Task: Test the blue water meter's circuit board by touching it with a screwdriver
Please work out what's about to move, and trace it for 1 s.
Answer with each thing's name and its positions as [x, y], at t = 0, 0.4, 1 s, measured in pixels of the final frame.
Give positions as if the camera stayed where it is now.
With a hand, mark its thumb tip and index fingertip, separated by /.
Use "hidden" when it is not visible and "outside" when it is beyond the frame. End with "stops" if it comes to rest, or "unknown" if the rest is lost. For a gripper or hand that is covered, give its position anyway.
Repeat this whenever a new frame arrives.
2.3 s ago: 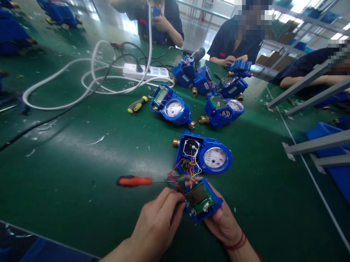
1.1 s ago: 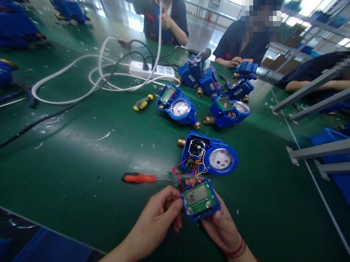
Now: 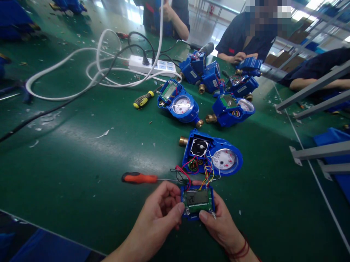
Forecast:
right hand: [201, 215]/[196, 185] [200, 228]/[196, 182] [196, 232]/[199, 186]

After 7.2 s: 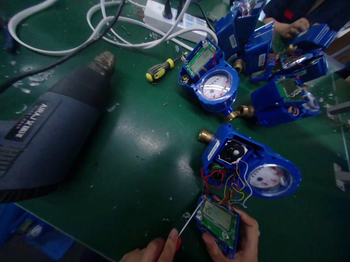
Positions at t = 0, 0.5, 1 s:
LCD circuit board in blue housing: [218, 222] [220, 223] [217, 231]
right hand: [205, 231]/[231, 212] [216, 246]/[232, 208] [207, 260]/[228, 212]

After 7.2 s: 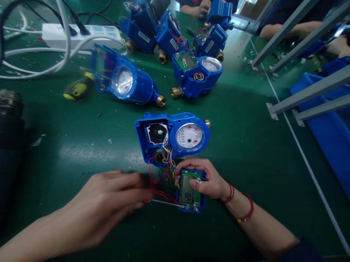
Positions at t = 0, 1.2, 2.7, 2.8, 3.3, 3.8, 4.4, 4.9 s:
orange-handled screwdriver: [143, 199] [141, 206] [141, 217] stops
left hand: [138, 199]/[152, 198] [137, 208]/[157, 201] [132, 225]/[152, 212] [132, 224]/[153, 212] [132, 225]/[154, 212] [130, 227]/[153, 212] [128, 233]/[150, 213] [129, 234]/[152, 214]

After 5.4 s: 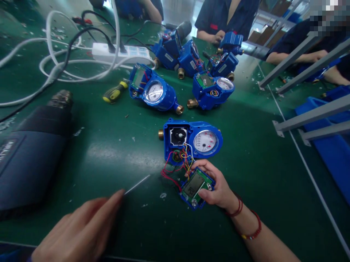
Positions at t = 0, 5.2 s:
LCD circuit board in blue housing: [197, 188] [175, 189]
orange-handled screwdriver: [119, 198] [132, 207]
left hand: [109, 215]/[117, 195] [126, 219]/[134, 206]
right hand: [198, 197]/[193, 170] [170, 202]/[183, 176]

